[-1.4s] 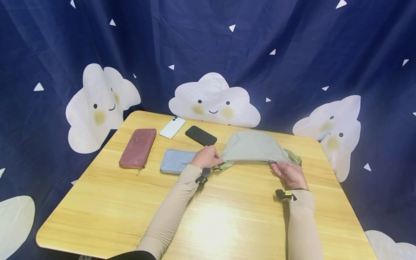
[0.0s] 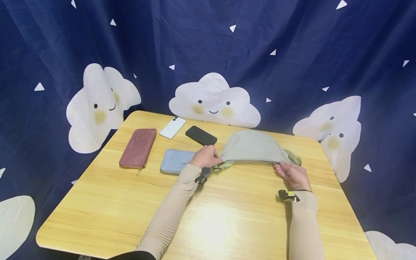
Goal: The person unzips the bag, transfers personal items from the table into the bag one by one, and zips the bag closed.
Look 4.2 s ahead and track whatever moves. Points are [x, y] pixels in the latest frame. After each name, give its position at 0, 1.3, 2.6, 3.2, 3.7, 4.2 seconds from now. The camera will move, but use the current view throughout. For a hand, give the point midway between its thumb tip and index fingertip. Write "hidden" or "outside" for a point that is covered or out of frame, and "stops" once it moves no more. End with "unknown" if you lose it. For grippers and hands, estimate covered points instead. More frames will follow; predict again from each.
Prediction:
right hand: [280, 164] [284, 164] [285, 165] [287, 165] [288, 166] [291, 166]

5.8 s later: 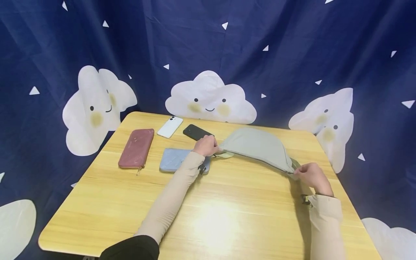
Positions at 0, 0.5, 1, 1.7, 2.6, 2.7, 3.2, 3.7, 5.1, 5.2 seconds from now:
gray-green waist bag: [258, 146] [264, 149] [264, 152] [265, 156] [261, 151] [262, 151] [262, 151] [264, 148] stops
left hand: [216, 150] [220, 142] [223, 137] [230, 141] [241, 159] [242, 161] [243, 165] [252, 175] [243, 175] [238, 172]
right hand: [296, 175] [289, 183] [274, 189] [257, 198] [259, 162] [258, 167] [260, 168] [264, 164] [267, 160] [267, 161]

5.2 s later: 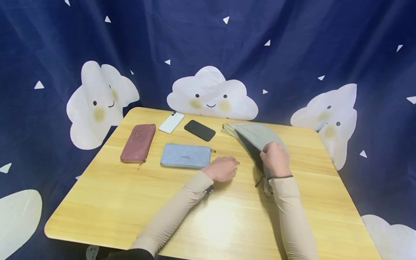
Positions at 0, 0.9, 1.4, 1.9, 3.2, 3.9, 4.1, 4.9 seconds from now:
maroon zip wallet: [138, 142] [138, 142] [138, 142] [140, 142] [138, 143] [139, 142] [140, 142] [147, 137]
left hand: [237, 168] [132, 131] [127, 145] [131, 150] [128, 148] [127, 146] [127, 145] [133, 141]

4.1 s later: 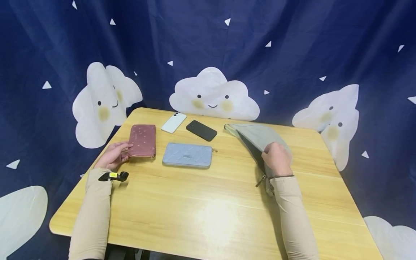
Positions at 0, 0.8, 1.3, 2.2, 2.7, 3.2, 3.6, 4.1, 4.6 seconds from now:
maroon zip wallet: [142, 141] [149, 137] [161, 137] [185, 141] [201, 144] [213, 149] [223, 153] [233, 155] [238, 153]
left hand: [130, 144] [135, 141] [147, 141] [172, 142] [188, 145] [201, 148] [212, 151] [222, 153] [228, 153]
right hand: [270, 158] [269, 157] [269, 157] [269, 157] [269, 157] [268, 158] [264, 157] [263, 156] [261, 154]

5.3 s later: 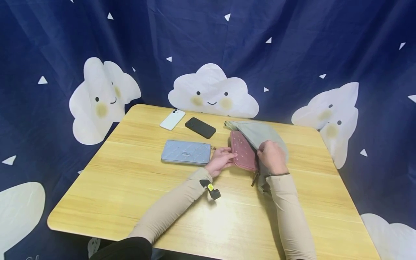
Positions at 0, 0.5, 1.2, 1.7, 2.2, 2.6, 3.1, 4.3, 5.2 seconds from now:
left hand: [234, 152] [236, 151] [238, 153] [239, 154] [242, 153] [241, 152] [243, 153] [247, 153] [248, 152]
right hand: [260, 155] [256, 158] [255, 155] [256, 154] [256, 152] [255, 148] [254, 147] [259, 147] [255, 149]

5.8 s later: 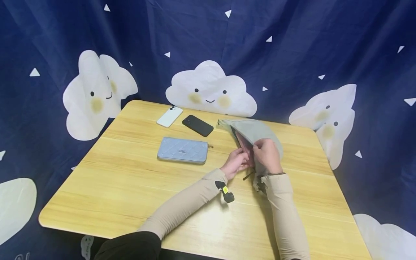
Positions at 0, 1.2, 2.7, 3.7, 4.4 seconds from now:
left hand: [249, 155] [250, 154] [251, 147] [215, 143] [175, 139]

